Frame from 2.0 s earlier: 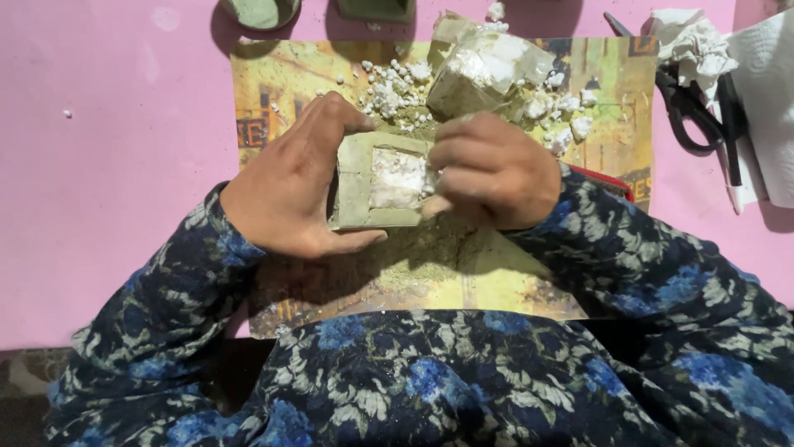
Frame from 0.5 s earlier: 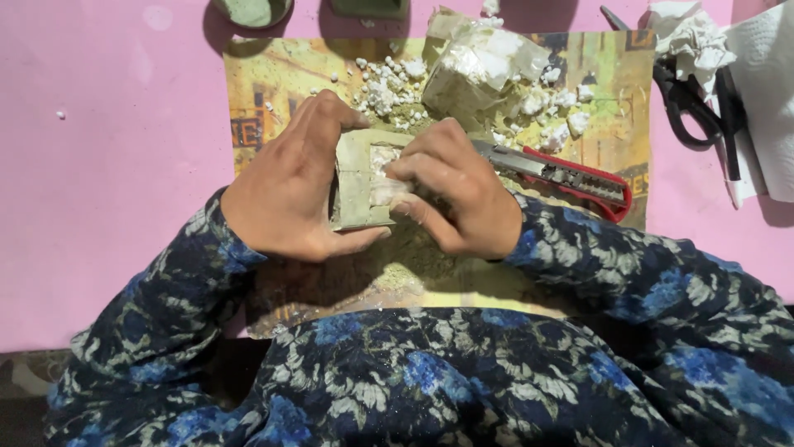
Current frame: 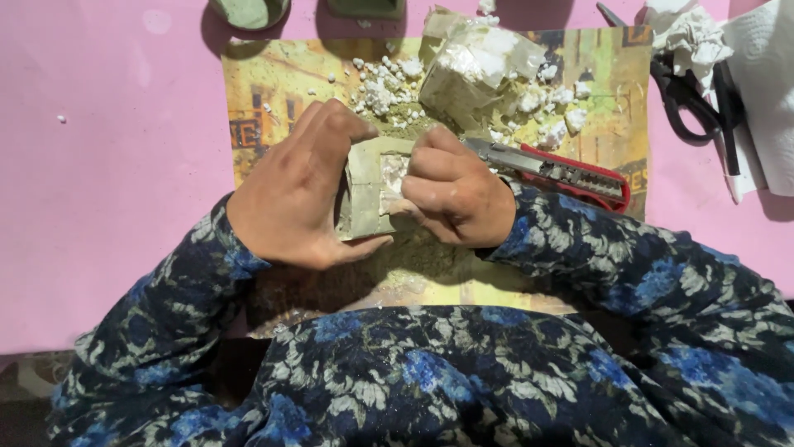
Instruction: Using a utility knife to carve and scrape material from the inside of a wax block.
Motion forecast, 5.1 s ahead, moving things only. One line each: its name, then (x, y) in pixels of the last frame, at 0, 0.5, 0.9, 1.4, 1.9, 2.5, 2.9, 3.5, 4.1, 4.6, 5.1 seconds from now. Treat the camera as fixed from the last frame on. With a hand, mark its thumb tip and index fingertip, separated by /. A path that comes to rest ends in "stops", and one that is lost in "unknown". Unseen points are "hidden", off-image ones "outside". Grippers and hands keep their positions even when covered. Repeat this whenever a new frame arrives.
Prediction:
pale green square block with white foam core: (383, 186) (388, 181) (384, 184) (383, 180) (375, 180) (376, 180) (382, 181) (383, 188) (371, 191) (367, 188) (381, 190)
left hand: (385, 234)/(367, 115) (383, 229)/(342, 87) (387, 228)/(340, 97) (386, 228)/(342, 96) (379, 226)/(352, 103) (377, 226)/(347, 92) (376, 228)/(359, 101) (381, 233)/(353, 106) (367, 240)/(359, 129) (364, 237)/(349, 117) (373, 236)/(368, 128)
right hand: (402, 208)/(404, 195) (422, 155)/(446, 164) (404, 202)/(395, 177) (401, 209)/(388, 172) (405, 212)/(389, 175) (404, 207)/(389, 176) (385, 230)/(397, 187) (404, 215)/(421, 187) (424, 213)/(391, 179) (406, 214)/(386, 172) (400, 190)/(400, 170)

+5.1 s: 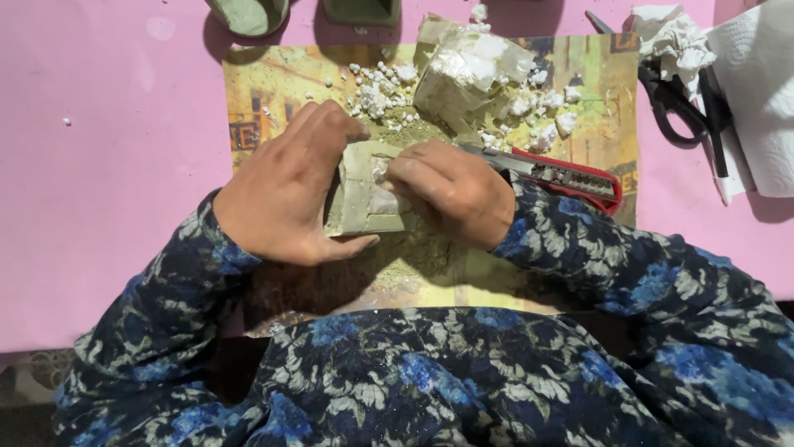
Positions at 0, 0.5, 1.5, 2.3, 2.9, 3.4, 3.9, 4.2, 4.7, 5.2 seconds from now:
left hand: (368, 234)/(361, 128) (374, 232)/(359, 111) (367, 239)/(360, 128) (366, 240)/(360, 133) (362, 240)/(345, 113) (372, 237)/(364, 135) (363, 241)/(344, 119) (369, 241)/(359, 129) (368, 252)/(361, 143) (362, 247)/(355, 143)
right hand: (393, 189)/(393, 170) (391, 183)/(392, 168) (398, 193)/(386, 176) (400, 194)/(389, 168) (410, 205)/(377, 177) (406, 198)/(388, 169) (405, 203)/(386, 172) (410, 208)/(388, 170) (394, 209)/(393, 190) (391, 232)/(385, 188)

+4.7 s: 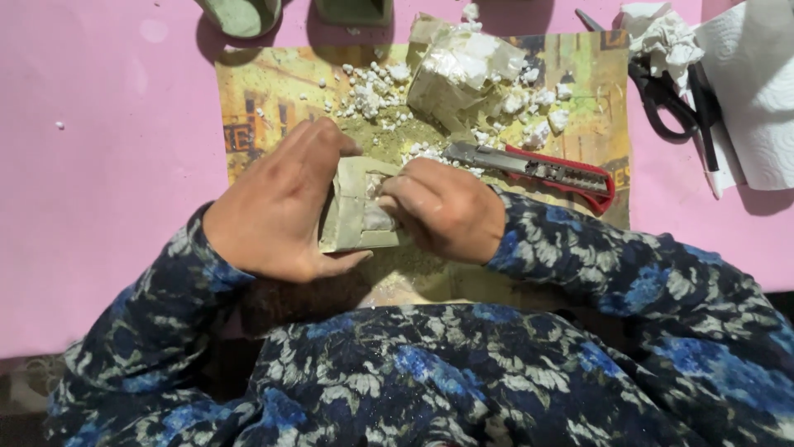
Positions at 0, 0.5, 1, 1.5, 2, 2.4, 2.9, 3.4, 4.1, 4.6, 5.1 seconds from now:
pale green square block with white foam core: (367, 205) (359, 200) (356, 202) (357, 203) (361, 207) (361, 205) (351, 209) stops
left hand: (363, 252)/(355, 145) (357, 247)/(349, 145) (351, 251)/(329, 128) (353, 251)/(338, 124) (361, 250)/(338, 134) (363, 250)/(332, 130) (349, 255)/(340, 152) (348, 253)/(340, 149) (353, 253)/(344, 148) (354, 254)/(343, 148) (355, 255)/(321, 117)
right hand: (389, 209)/(388, 191) (386, 232)/(380, 189) (423, 173)/(433, 158) (394, 229)/(381, 189) (393, 206)/(380, 187) (382, 194)/(379, 183) (400, 180)/(400, 170) (393, 204)/(370, 172) (386, 198)/(373, 167) (370, 202)/(375, 180) (363, 204)/(354, 181)

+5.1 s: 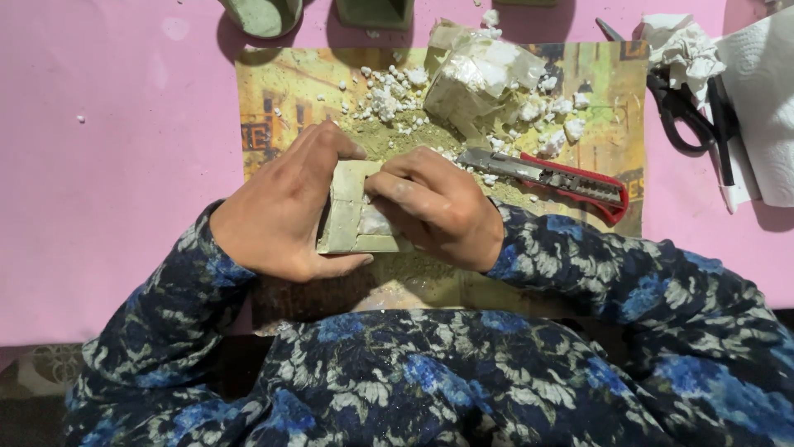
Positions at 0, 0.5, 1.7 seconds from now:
left hand: (367, 258)/(339, 121) (362, 257)/(357, 147) (362, 258)/(354, 150)

